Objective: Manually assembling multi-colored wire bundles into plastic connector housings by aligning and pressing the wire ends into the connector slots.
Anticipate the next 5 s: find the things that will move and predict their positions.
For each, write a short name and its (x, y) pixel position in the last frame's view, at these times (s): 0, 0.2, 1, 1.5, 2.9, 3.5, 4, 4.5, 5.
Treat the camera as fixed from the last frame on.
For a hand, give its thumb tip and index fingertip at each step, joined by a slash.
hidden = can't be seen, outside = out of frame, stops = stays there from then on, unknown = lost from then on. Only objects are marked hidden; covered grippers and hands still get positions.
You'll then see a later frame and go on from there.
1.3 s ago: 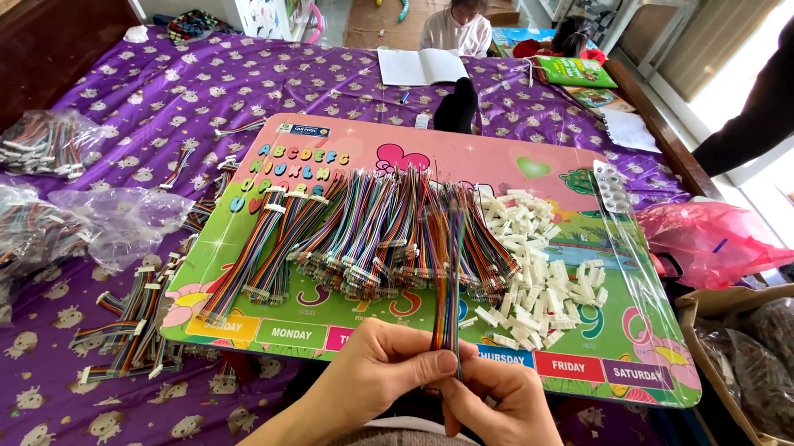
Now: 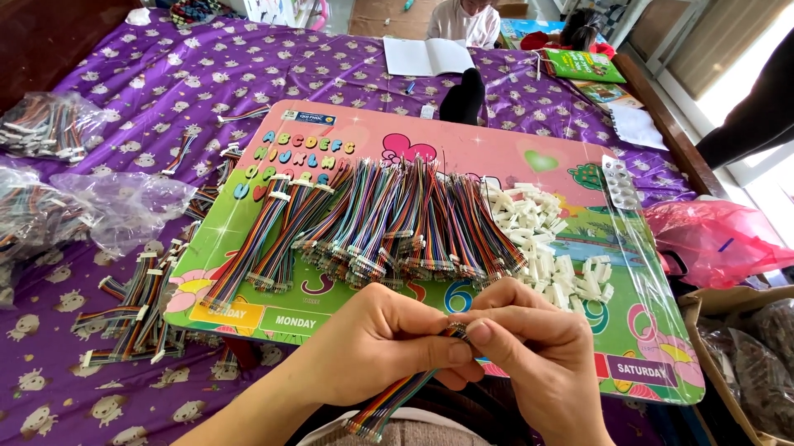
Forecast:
multi-colored ribbon wire bundle: (403, 388) (397, 393) (397, 348) (357, 379) (343, 370) (336, 367) stops
white plastic connector housing: hidden hidden (438, 333) (428, 336) (438, 362) (430, 351) (424, 355) stops
left hand: (459, 354)/(475, 358) (458, 354)/(469, 362) (402, 364)/(402, 376) (409, 377)/(412, 382) (405, 377)/(406, 387) (401, 368)/(397, 382) (397, 368)/(391, 379) stops
right hand: (473, 328)/(459, 322) (459, 326)/(448, 316) (440, 335)/(419, 286) (432, 345)/(414, 296) (447, 368)/(431, 350) (441, 360)/(424, 337) (432, 367)/(420, 350) stops

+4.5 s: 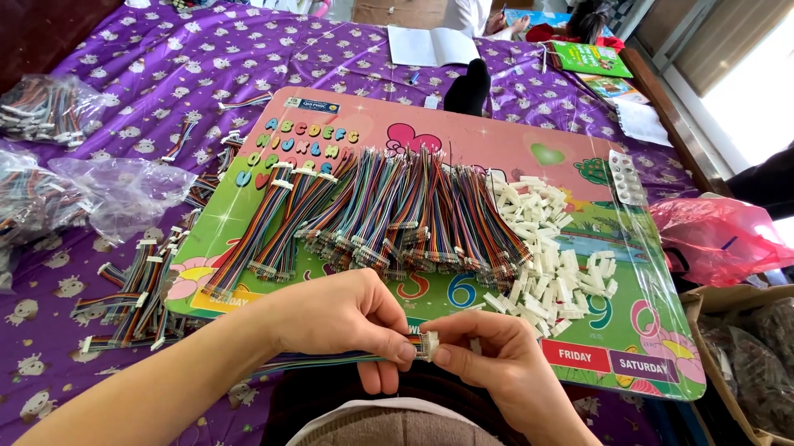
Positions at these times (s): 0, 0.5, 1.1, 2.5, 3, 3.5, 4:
multi-colored ribbon wire bundle: (341, 359) (342, 357) (341, 357) (415, 340) (410, 333) (336, 325) (295, 308)
left hand: (405, 360)/(400, 374) (406, 357)/(396, 375) (406, 365)/(393, 384) (408, 349)/(383, 372) (414, 344)/(395, 362) (412, 343)/(391, 361) (407, 335)/(392, 332)

